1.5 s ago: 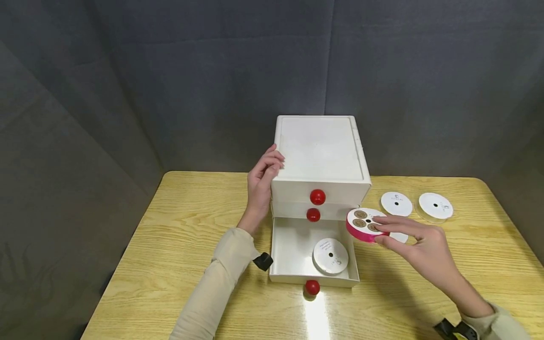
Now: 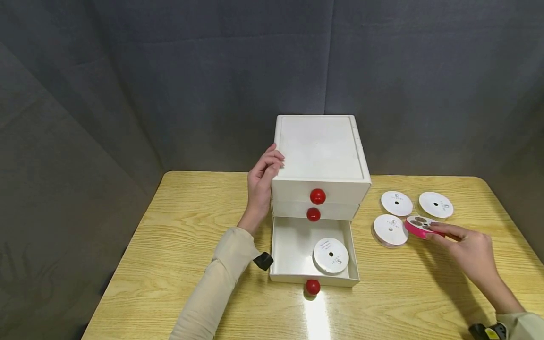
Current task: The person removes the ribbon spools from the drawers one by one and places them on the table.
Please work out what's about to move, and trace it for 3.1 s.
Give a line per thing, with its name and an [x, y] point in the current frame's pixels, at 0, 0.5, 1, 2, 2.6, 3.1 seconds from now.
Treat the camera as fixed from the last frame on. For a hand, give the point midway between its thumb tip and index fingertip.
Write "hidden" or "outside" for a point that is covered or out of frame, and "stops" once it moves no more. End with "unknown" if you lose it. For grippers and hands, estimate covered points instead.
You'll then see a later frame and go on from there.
white ribbon spool: [331, 255] [331, 255] [331, 255] [331, 255] [331, 255] [315, 249]
right hand: [421, 227] [421, 233] [414, 239] [370, 228] [331, 238] [317, 239]

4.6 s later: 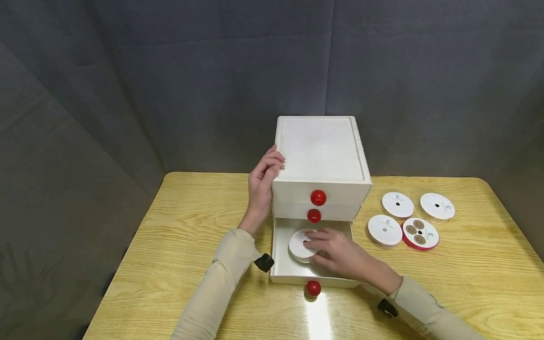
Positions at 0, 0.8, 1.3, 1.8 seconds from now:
white ribbon spool: [306, 245] [308, 243] [328, 235] [353, 229]
right hand: [307, 247] [313, 244] [333, 238] [357, 236]

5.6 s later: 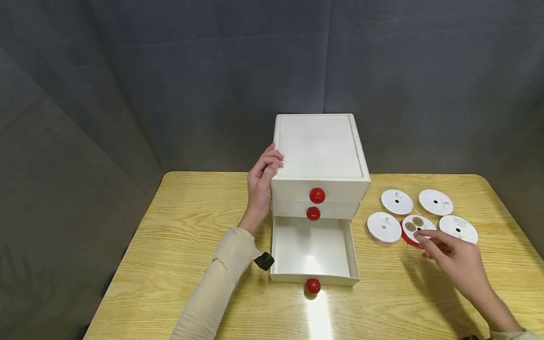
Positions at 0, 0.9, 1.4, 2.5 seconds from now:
white drawer with red knob: [314, 253] [314, 253] [314, 251] [312, 241]
right hand: [411, 234] [338, 276] [315, 284] [309, 266]

